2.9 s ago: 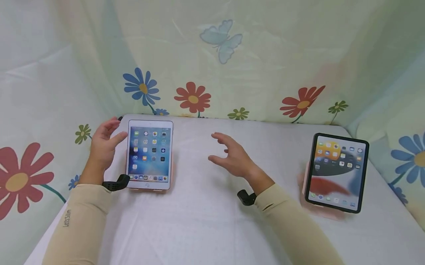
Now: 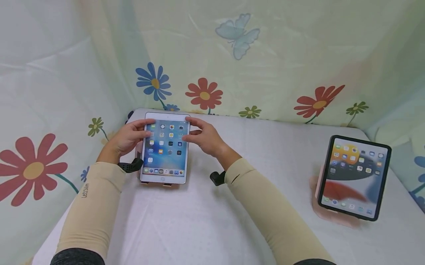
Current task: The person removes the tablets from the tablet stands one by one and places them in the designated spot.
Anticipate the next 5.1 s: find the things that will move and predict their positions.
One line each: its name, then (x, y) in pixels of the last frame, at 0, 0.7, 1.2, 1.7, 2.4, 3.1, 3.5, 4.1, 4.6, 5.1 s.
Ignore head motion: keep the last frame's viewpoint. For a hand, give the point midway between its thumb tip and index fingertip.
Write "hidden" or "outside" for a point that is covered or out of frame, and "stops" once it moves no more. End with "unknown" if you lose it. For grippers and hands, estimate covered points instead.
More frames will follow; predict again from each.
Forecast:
white tablet: (165, 148) (173, 147) (184, 150) (194, 154) (207, 164) (215, 171) (220, 174) stops
left hand: (163, 127) (171, 127) (182, 131) (191, 135) (206, 143) (214, 149) (218, 152) (222, 151) stops
right hand: (193, 127) (202, 124) (213, 127) (224, 131) (239, 142) (246, 149) (250, 152) stops

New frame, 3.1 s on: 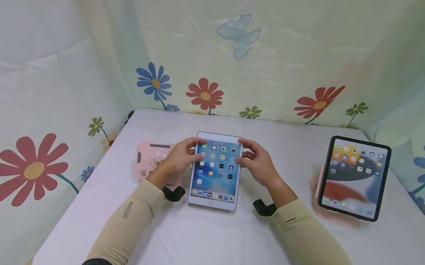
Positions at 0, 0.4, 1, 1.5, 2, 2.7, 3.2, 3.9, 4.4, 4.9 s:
left hand: (215, 149) (219, 152) (222, 152) stops
right hand: (247, 149) (250, 153) (253, 153) (253, 152) (252, 152) (251, 155) (249, 158) stops

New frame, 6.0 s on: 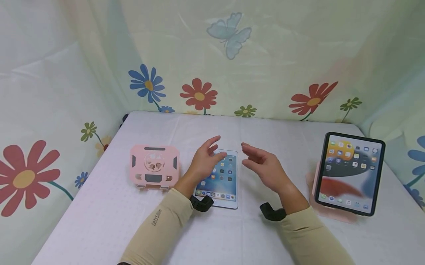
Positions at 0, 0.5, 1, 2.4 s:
left hand: (233, 144) (263, 141) (286, 136) (323, 146)
right hand: (252, 152) (285, 146) (360, 143) (389, 152)

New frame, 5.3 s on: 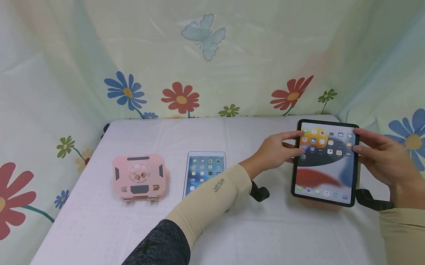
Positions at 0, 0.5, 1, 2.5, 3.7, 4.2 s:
black tablet: (325, 163) (313, 164) (294, 162) (255, 173) (253, 176) (253, 176)
left hand: (313, 143) (301, 140) (282, 139) (246, 151) (245, 156) (244, 158)
right hand: (359, 138) (346, 140) (326, 138) (283, 147) (279, 153) (279, 151)

